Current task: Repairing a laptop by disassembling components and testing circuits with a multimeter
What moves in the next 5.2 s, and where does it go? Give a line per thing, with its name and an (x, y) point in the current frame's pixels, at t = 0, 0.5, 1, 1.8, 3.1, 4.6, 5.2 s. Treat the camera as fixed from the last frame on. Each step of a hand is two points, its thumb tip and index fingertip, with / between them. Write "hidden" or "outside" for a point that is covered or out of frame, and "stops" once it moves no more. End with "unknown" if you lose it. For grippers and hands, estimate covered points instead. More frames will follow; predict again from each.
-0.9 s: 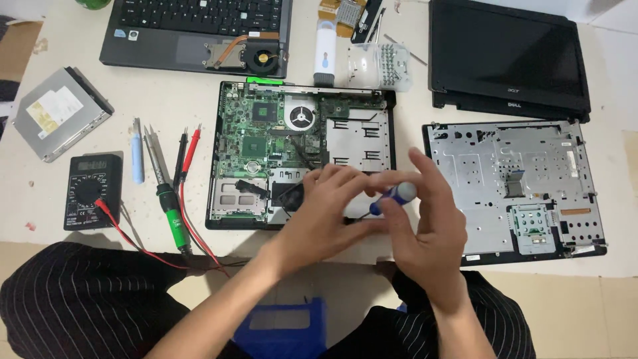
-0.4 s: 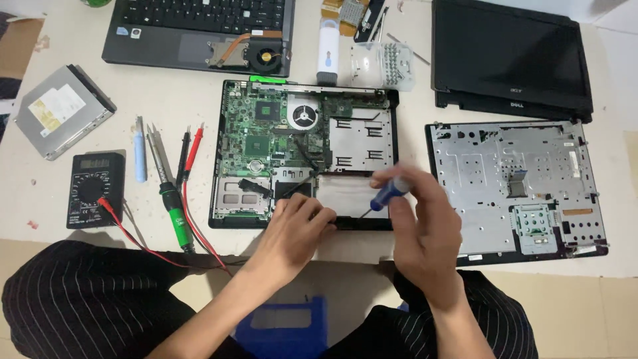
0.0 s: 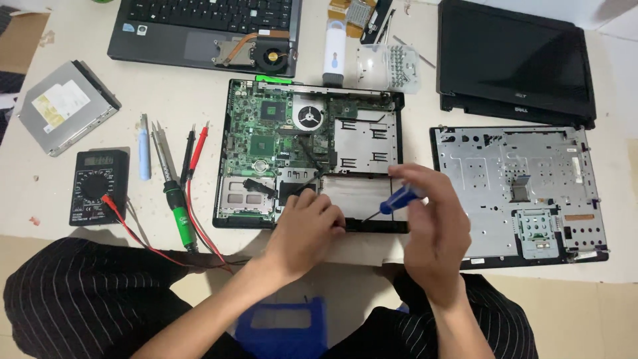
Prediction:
left hand: (344, 229)/(337, 226) (346, 220)/(341, 221) (346, 215)/(343, 218) (346, 215)/(344, 219) (399, 231)/(393, 208) (343, 218)/(339, 223) (343, 218)/(340, 224)
right hand: (406, 202)/(402, 173) (382, 196)/(399, 180) (415, 196)/(409, 172) (381, 207)/(396, 190) (402, 203)/(408, 185) (404, 215)/(407, 200) (416, 208)/(404, 184)

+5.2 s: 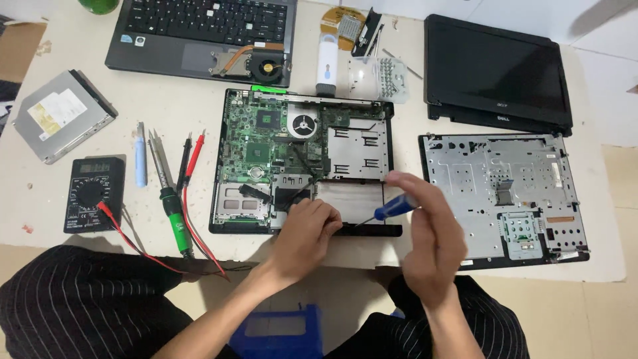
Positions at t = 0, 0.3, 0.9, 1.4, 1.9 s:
blue-handled screwdriver: (389, 210) (387, 204) (486, 199) (404, 236) (394, 236)
left hand: (338, 221)/(335, 227) (340, 222)/(338, 224) (360, 233)/(358, 228) (350, 245)/(344, 225) (341, 235)/(335, 230)
right hand: (407, 208)/(396, 186) (400, 208)/(402, 169) (511, 199)/(539, 174) (388, 237)/(382, 221) (391, 241)/(383, 224)

